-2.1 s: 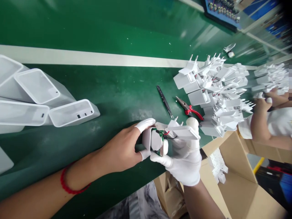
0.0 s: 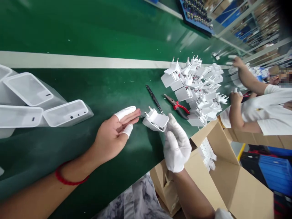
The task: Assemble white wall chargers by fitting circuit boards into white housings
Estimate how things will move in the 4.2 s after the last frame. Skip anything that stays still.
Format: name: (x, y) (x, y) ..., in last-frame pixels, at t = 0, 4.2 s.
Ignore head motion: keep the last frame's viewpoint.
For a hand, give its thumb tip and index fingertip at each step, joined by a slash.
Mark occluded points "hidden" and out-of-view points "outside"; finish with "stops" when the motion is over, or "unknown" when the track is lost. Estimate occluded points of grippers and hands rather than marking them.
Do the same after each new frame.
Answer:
right hand: (165, 132)/(169, 119) (157, 111)/(156, 107)

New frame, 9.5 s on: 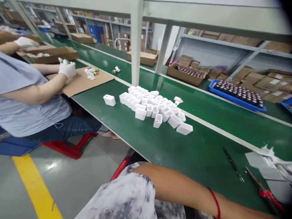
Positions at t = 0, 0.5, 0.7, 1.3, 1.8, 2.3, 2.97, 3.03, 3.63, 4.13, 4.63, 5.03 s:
white charger housing: hidden hidden (212, 165) (212, 152) (212, 152) (207, 133) (201, 137) (202, 137) (210, 148) (218, 159) (211, 154) (213, 161)
white charger housing: hidden hidden (198, 158) (205, 144) (206, 143) (199, 128) hidden hidden hidden (195, 130) stops
white charger housing: hidden hidden (188, 151) (201, 136) (201, 134) (195, 121) hidden hidden hidden (191, 123) stops
white charger housing: hidden (211, 144) (194, 138) (182, 141) (178, 137) (171, 126) stops
circuit board with white plug cap: (178, 100) (178, 100) (178, 100) (178, 100) (178, 100) (178, 100) (222, 107) (222, 108) (223, 122) (251, 188) (232, 161) (247, 158)

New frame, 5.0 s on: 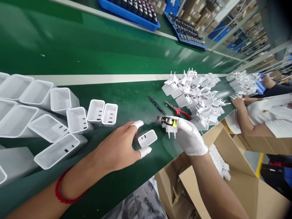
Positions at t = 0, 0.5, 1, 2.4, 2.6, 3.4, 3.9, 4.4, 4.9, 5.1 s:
white charger housing: (146, 139) (149, 145) (144, 137) (147, 139) (147, 139) (148, 139) (145, 138) (143, 141) (148, 140) (145, 140)
circuit board with white plug cap: (168, 122) (156, 141) (154, 135) (145, 129) (147, 129) (157, 123) (156, 120) (139, 119) (146, 132) (147, 135)
left hand: (147, 147)/(140, 132) (143, 151)/(152, 137) (143, 144)/(147, 129) (144, 144)/(147, 130) (143, 143)/(147, 129) (142, 143)/(148, 128) (137, 143)/(144, 137) (142, 146)/(146, 136) (141, 146)/(145, 134) (144, 147)/(147, 133)
right hand: (176, 118)/(165, 119) (164, 150)/(170, 129) (151, 144)/(157, 130) (162, 141)/(170, 117) (154, 150)/(156, 134) (137, 157)/(143, 142) (143, 149)/(149, 123) (149, 148)/(148, 132) unknown

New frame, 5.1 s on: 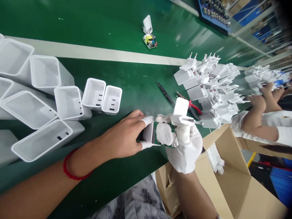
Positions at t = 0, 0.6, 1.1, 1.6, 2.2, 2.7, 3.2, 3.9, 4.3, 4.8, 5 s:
white charger housing: (150, 133) (149, 134) (149, 134) (149, 134) (156, 132) (153, 131) (156, 133) (156, 133) (174, 125) (159, 64) (140, 7)
circuit board with white plug cap: (165, 134) (160, 132) (159, 130) (157, 131) (157, 123) (155, 121) (157, 121) (154, 119) (174, 101) (172, 47) outside
left hand: (147, 141)/(152, 125) (144, 139)/(151, 127) (142, 137)/(152, 127) (143, 138)/(151, 128) (153, 131)/(158, 129) (152, 127)/(153, 124) (151, 126)/(153, 131) (151, 125)/(156, 126) (140, 115)/(149, 115) (140, 125)/(150, 120) (137, 125)/(149, 118)
right hand: (181, 123)/(173, 120) (171, 120)/(167, 118) (166, 124)/(164, 118) (161, 123)/(161, 120) (157, 131)/(156, 116) (156, 130)/(156, 116) (158, 129)/(157, 115) (155, 136)/(162, 120) (177, 116)/(171, 111) (165, 71)/(166, 64) (148, 31)/(150, 21)

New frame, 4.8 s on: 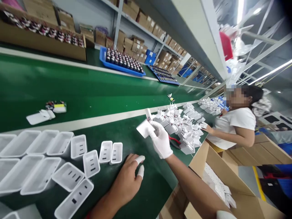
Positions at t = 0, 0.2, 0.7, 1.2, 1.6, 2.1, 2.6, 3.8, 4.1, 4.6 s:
white charger housing: (145, 129) (133, 107) (118, 103) (132, 99) stops
white charger housing: (117, 153) (117, 153) (117, 153) (117, 153) (117, 153) (118, 152) (150, 172) (142, 164) stops
circuit board with white plug cap: (149, 117) (135, 98) (119, 96) (131, 93) stops
circuit board with white plug cap: (56, 108) (56, 108) (56, 108) (82, 103) (119, 105) (167, 160) (172, 162) (153, 162) (151, 161) (149, 161)
left hand: (140, 167)/(147, 161) (138, 167)/(145, 158) (138, 175)/(147, 161) (137, 173)/(146, 161) (140, 173)/(147, 163) (109, 169)/(115, 162) (147, 192)/(141, 192) (143, 173)/(144, 153) stops
right hand: (149, 127)/(148, 122) (136, 107)/(136, 102) (117, 104)/(116, 96) (91, 107)/(86, 108) (120, 113)/(118, 114) (172, 154)/(159, 148) (177, 165)/(170, 149) (154, 174)/(157, 154) (153, 172)/(156, 159) (150, 174)/(151, 154)

